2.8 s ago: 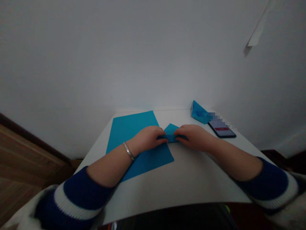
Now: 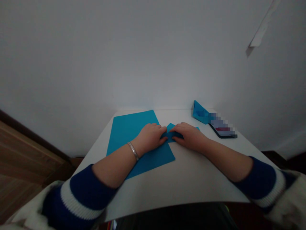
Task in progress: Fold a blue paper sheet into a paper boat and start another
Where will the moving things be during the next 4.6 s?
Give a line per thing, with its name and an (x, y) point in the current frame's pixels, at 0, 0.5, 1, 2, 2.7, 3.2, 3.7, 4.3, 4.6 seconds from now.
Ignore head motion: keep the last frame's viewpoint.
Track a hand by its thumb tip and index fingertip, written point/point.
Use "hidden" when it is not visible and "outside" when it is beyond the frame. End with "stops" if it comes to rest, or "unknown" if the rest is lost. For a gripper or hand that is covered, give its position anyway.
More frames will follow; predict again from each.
left hand: (167, 138)/(164, 134) (166, 138)/(174, 133) (168, 141)/(173, 134) (166, 139)/(171, 131) (168, 141)/(173, 132) (166, 142)/(176, 138) stops
right hand: (174, 138)/(171, 134) (175, 138)/(173, 132) (182, 140)/(180, 133) (183, 137)/(180, 132) (187, 136)/(190, 135) (187, 134)/(192, 136) (187, 132)/(191, 134) (182, 137)/(190, 135) (178, 137)/(186, 131)

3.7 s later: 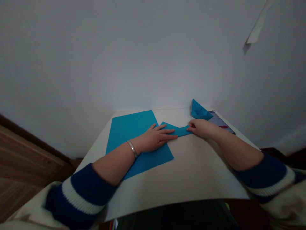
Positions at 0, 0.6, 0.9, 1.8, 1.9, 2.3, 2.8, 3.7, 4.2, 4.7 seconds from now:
left hand: (167, 140)/(177, 138) (168, 141)/(177, 137) (170, 141)/(177, 136) (167, 142)/(174, 139) (167, 142)/(174, 139) (166, 141)/(175, 138) (166, 136)/(175, 136) (164, 135)/(155, 129) (164, 133)/(158, 125) (162, 132)/(163, 130)
right hand: (187, 129)/(192, 131) (182, 134)/(190, 132) (179, 134)/(186, 129) (189, 132)/(195, 133) (190, 132)/(196, 134) (185, 125)/(187, 123) (180, 129)/(177, 126) (178, 130)/(178, 123) (177, 133)/(176, 116) (186, 123)/(184, 122)

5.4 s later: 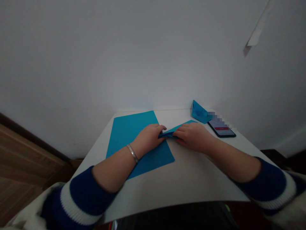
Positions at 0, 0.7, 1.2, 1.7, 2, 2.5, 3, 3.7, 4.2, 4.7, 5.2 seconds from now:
partly folded blue paper: (174, 131) (179, 127) (181, 126) (181, 126) (180, 126) (180, 126) (177, 128) (178, 129) (178, 127) (178, 131) (176, 130)
left hand: (165, 137)/(166, 131) (168, 142)/(169, 137) (166, 139)/(170, 135) (164, 138)/(164, 137) (164, 138)/(163, 137) (163, 138)/(164, 135) (161, 138)/(162, 136) (162, 140)/(168, 134) (165, 139)/(166, 136) (164, 141)/(171, 133) (168, 141)/(169, 135)
right hand: (177, 139)/(176, 138) (175, 143)/(172, 138) (172, 139)/(173, 140) (173, 138)/(172, 137) (173, 142)/(169, 142) (172, 141)/(167, 141) (175, 142)/(172, 141) (178, 140)/(173, 141) (176, 143)/(170, 140) (178, 138)/(183, 128) (180, 139)/(176, 132)

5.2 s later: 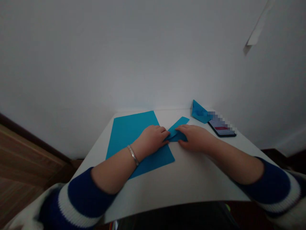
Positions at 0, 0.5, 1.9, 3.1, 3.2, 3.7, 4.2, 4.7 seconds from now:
partly folded blue paper: (176, 130) (172, 119) (161, 129) stops
left hand: (168, 142)/(168, 135) (159, 132)/(168, 119) (168, 142)/(168, 140) (167, 143)/(179, 141) (167, 143)/(178, 142) (167, 144)/(177, 143) stops
right hand: (180, 140)/(176, 132) (178, 131)/(179, 112) (177, 142)/(175, 141) (180, 140)/(183, 144) (180, 140)/(183, 144) (181, 140)/(184, 143) (181, 140)/(184, 142) (183, 141)/(177, 145)

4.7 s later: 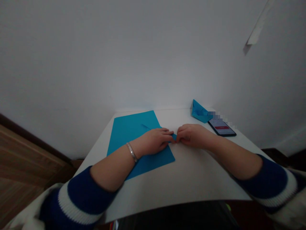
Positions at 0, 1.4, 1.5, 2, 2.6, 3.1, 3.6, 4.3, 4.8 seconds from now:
partly folded blue paper: (159, 129) (164, 133) (164, 132) (164, 132) (159, 123) (161, 122) (175, 150) (173, 143) (170, 136)
left hand: (167, 143)/(175, 143) (168, 143)/(171, 143) (169, 142)/(171, 143) (169, 141)/(172, 136) (164, 133)/(171, 119) (160, 120)/(144, 109) (169, 146)/(183, 141) (174, 150)/(173, 133) (171, 141)/(170, 129)
right hand: (182, 140)/(177, 143) (186, 137)/(185, 139) (182, 137)/(181, 137) (173, 140)/(174, 135) (176, 136)/(178, 135) (181, 133)/(181, 131) (182, 130)/(177, 129) (174, 132)/(167, 130) (174, 146)/(168, 134)

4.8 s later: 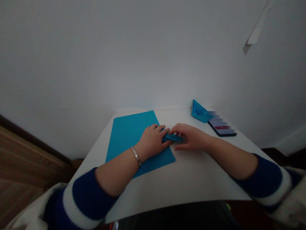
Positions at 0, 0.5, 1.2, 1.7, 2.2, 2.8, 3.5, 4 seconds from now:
left hand: (172, 142)/(170, 130) (171, 141)/(173, 134) (171, 142)/(172, 133) (171, 140)/(171, 131) (169, 140)/(172, 137) (168, 138)/(169, 138) (169, 140)/(170, 139) (169, 140)/(169, 140)
right hand: (175, 147)/(169, 136) (176, 139)/(173, 135) (178, 138)/(174, 135) (178, 136)/(179, 136) (179, 134)/(175, 131) (185, 140)/(175, 138) (175, 138)/(176, 138) (175, 138)/(178, 139)

